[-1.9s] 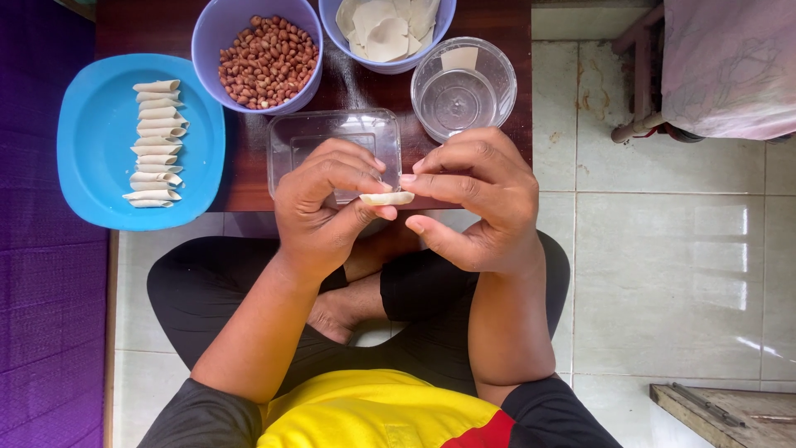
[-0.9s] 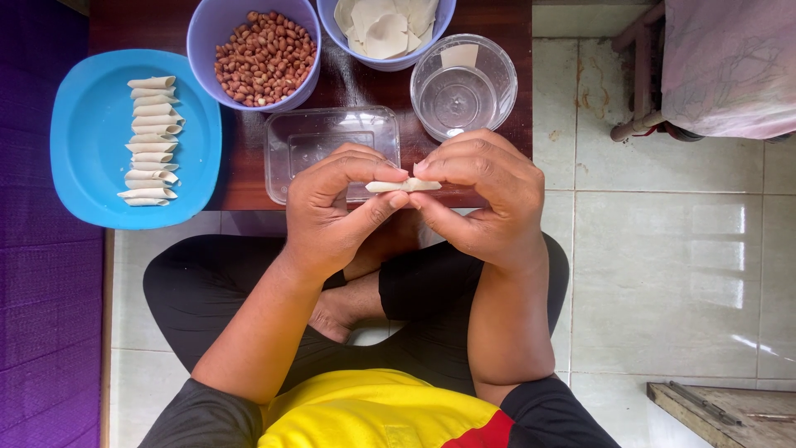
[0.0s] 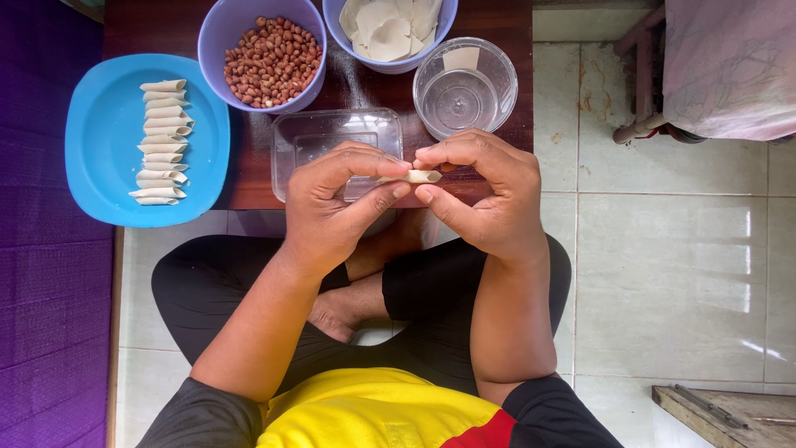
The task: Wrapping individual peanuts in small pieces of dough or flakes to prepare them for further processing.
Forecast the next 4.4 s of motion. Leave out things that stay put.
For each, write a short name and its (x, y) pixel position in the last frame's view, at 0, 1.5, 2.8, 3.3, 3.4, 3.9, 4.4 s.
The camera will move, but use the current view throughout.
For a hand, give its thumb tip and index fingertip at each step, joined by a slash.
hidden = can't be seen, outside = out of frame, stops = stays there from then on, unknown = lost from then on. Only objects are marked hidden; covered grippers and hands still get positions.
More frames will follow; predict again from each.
small white dough roll: (409, 177) (325, 263) (261, 353) (246, 352) (240, 343) (255, 365) (262, 383)
left hand: (407, 186)/(402, 172) (325, 273)/(314, 262) (271, 364)/(247, 354) (246, 341)/(222, 353) (245, 336)/(218, 350) (257, 336)/(219, 336) (259, 356)/(222, 348)
right hand: (414, 181)/(422, 163) (340, 258)/(342, 254) (273, 345)/(269, 351) (293, 365)/(285, 343) (284, 373)/(268, 338) (256, 390)/(236, 386) (255, 390)/(247, 389)

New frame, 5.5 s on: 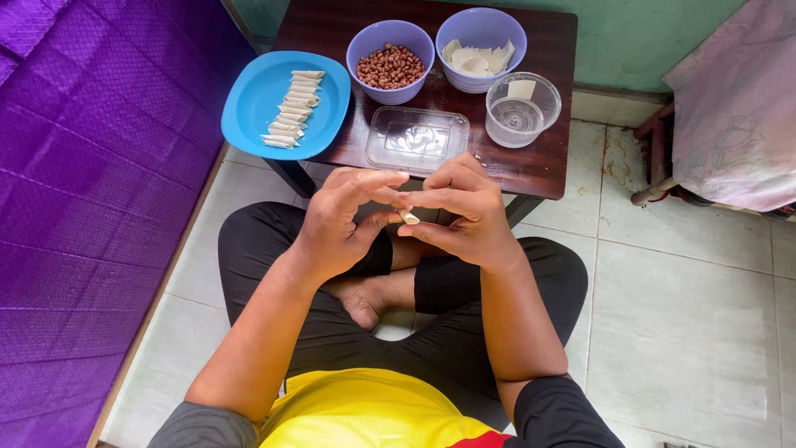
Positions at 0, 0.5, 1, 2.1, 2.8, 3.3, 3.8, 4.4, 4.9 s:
small white dough roll: (407, 214) (416, 171) (475, 141) (501, 136) (508, 138) (504, 141) (508, 139) (501, 142) (503, 147)
left hand: (406, 208)/(404, 180) (410, 173)/(412, 136) (457, 151)/(481, 93) (501, 133)/(498, 129) (504, 125)/(499, 127) (509, 133)/(507, 123) (504, 128)/(502, 124) (503, 134)/(502, 135) (503, 146)/(500, 135)
right hand: (396, 223)/(403, 200) (442, 181)/(451, 154) (470, 139)/(470, 137) (489, 141)/(498, 136) (492, 146)/(503, 141) (490, 153)/(501, 146) (492, 151)/(503, 146) (481, 143)/(496, 140) (482, 143)/(501, 148)

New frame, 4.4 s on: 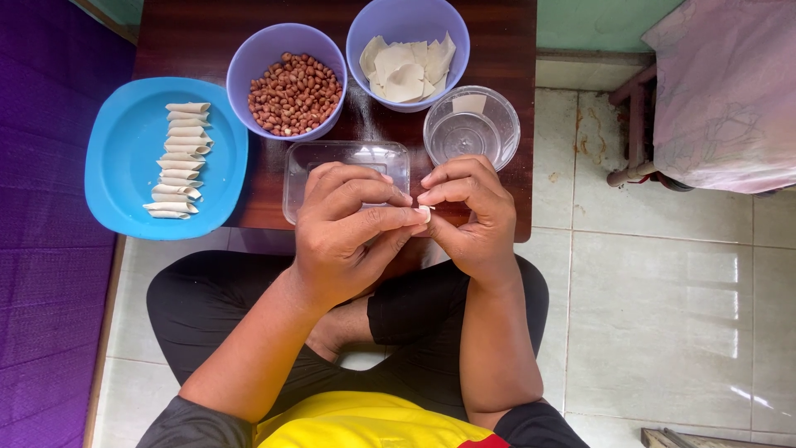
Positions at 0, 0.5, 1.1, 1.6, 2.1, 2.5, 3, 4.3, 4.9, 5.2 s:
small white dough roll: (424, 214) (429, 214) (420, 199) (415, 196) (410, 201) (413, 204) (406, 209) (340, 217) (299, 250) (313, 247)
left hand: (422, 216)/(420, 217) (428, 218)/(420, 208) (417, 205)/(418, 191) (419, 202)/(419, 185) (417, 205)/(423, 195) (422, 212)/(421, 199) (425, 213)/(403, 211) (359, 237)/(347, 206) (322, 258)/(315, 232) (319, 258)/(311, 233)
right hand: (402, 205)/(421, 200) (404, 204)/(429, 208) (410, 194)/(426, 195) (425, 199)/(434, 189) (424, 201)/(430, 191) (424, 203)/(430, 191) (430, 205)/(431, 193) (351, 219)/(349, 219) (307, 251)/(296, 244) (316, 244)/(310, 248)

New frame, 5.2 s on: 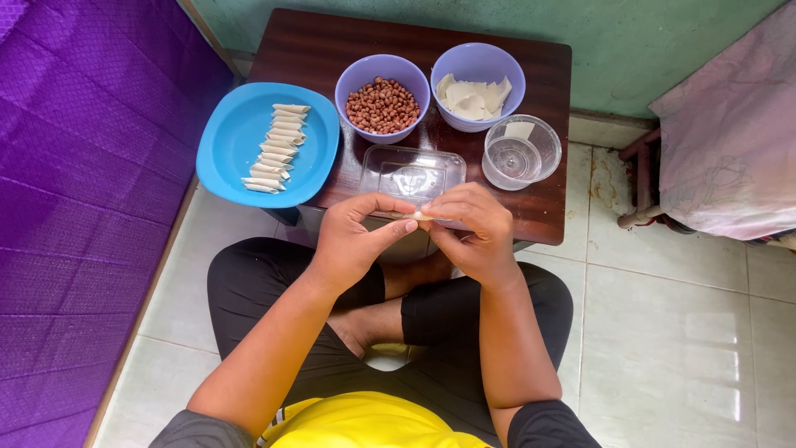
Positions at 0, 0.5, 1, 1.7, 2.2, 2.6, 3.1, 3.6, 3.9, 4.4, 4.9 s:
small white dough roll: (418, 217) (415, 206) (427, 222) (423, 220) (428, 224) (434, 232) (432, 222) (389, 224) (346, 233) (272, 239) (237, 192)
left hand: (417, 228)/(413, 208) (411, 207)/(410, 193) (422, 219)/(423, 207) (421, 220)/(425, 210) (422, 222)/(424, 212) (426, 227)/(429, 220) (424, 223)/(425, 211) (398, 233)/(394, 216) (346, 240)/(346, 228) (265, 242)/(266, 232) (228, 193)/(224, 189)
right hand: (423, 213)/(423, 212) (448, 208)/(456, 197) (426, 220)/(432, 211) (432, 220)/(438, 220) (424, 228)/(432, 214) (424, 227)/(428, 226) (437, 231)/(445, 218) (400, 224)/(399, 223) (349, 234)/(347, 228) (282, 244)/(278, 237) (249, 196)/(244, 189)

